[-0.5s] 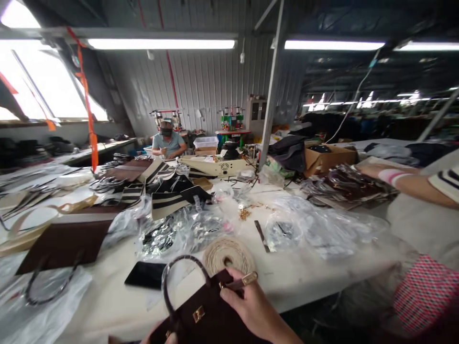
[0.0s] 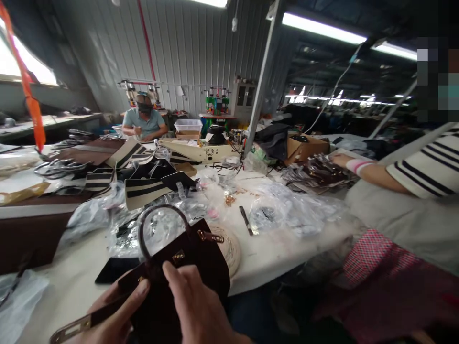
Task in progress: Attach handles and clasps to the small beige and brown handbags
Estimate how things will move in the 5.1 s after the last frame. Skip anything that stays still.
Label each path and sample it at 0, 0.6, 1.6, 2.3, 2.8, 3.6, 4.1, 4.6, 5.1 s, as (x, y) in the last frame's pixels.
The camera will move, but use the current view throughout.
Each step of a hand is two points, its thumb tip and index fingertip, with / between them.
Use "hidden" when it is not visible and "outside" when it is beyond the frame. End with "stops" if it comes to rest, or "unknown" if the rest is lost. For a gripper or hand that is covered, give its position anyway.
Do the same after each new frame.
brown handbag panel with beige lining and handle: (172, 287) (208, 339) (198, 306) (218, 285) (218, 270) (216, 277) (218, 277) (219, 281) (218, 281)
right hand: (162, 319)/(172, 266) (204, 278)/(197, 256) (240, 261)/(242, 252) (237, 258)/(238, 251) (227, 241)/(229, 239) (227, 246)/(227, 236) stops

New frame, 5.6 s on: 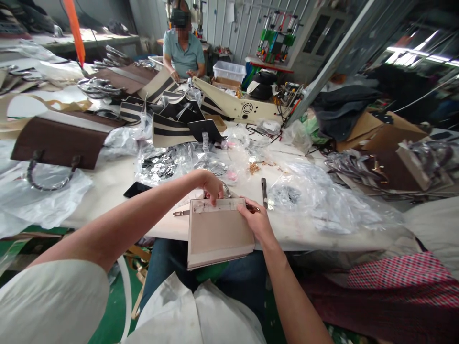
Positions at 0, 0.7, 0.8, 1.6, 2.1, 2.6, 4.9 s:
right hand: (238, 205)/(240, 198) (238, 205)/(240, 198) (238, 205)/(240, 198) (243, 208)/(264, 194) (223, 219)/(216, 210) (223, 217)/(214, 208) (185, 152)/(187, 149)

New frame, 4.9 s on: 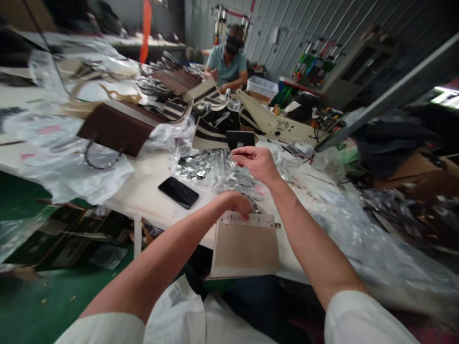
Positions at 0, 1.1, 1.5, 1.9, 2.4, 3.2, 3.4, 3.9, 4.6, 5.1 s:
flat dark metal hand tool: (296, 217) (296, 217) (296, 217) (300, 215) (305, 212) (276, 223) (271, 224) (279, 225) (266, 215) (273, 225)
small silver clasp backing plate: (234, 156) (251, 220) (250, 222) (249, 223) stops
right hand: (232, 161)/(232, 158) (255, 221)/(249, 220) (260, 225)/(249, 222) (285, 206)/(282, 200) (305, 198)/(308, 194) (284, 206)/(279, 227) (277, 205)/(275, 227) (291, 206)/(282, 227) (269, 180)/(272, 201) (286, 204)/(278, 225)

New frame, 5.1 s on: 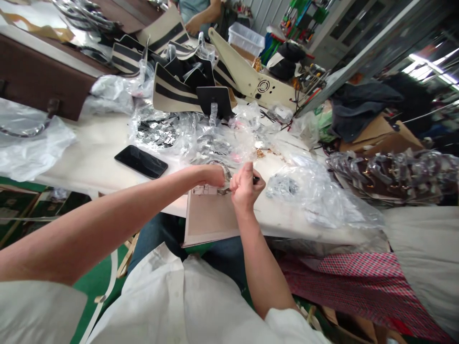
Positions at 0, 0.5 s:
flat dark metal hand tool: (238, 185) (239, 175)
right hand: (250, 162)/(243, 185) (252, 141)/(248, 169)

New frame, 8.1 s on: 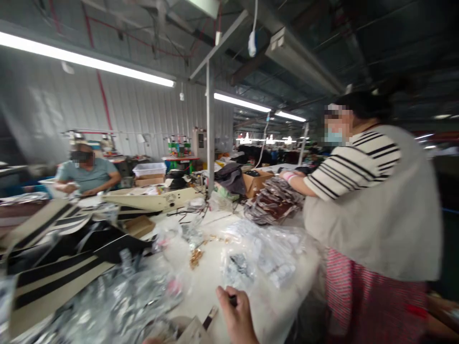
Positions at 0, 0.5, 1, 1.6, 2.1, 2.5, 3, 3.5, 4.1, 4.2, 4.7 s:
flat dark metal hand tool: hidden (232, 305) (230, 304) (231, 307) (221, 300) (212, 295) stops

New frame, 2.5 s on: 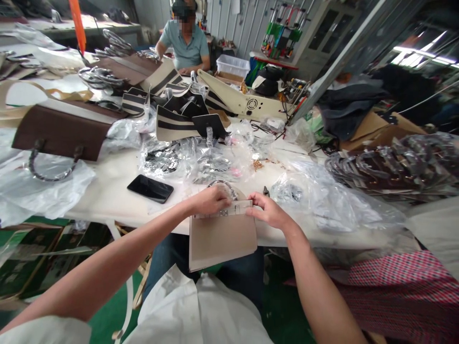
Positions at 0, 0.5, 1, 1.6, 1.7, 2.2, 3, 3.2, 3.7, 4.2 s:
brown handbag panel with beige lining and handle: (222, 234) (221, 229) (221, 224) (221, 221) (222, 221) (225, 223) stops
left hand: (232, 203)/(218, 208) (226, 192)/(219, 197) (203, 201)/(209, 192) (200, 199)/(201, 197) (201, 199)/(202, 197) (204, 199)/(205, 197) (205, 199)/(210, 193) stops
right hand: (246, 212)/(248, 206) (242, 201)/(240, 193) (241, 201)/(239, 194) (243, 200)/(242, 193) (244, 201)/(243, 193) (246, 202)/(244, 195) (243, 203)/(242, 196) (243, 203)/(242, 196) (249, 195)/(250, 189) (226, 167)/(223, 166)

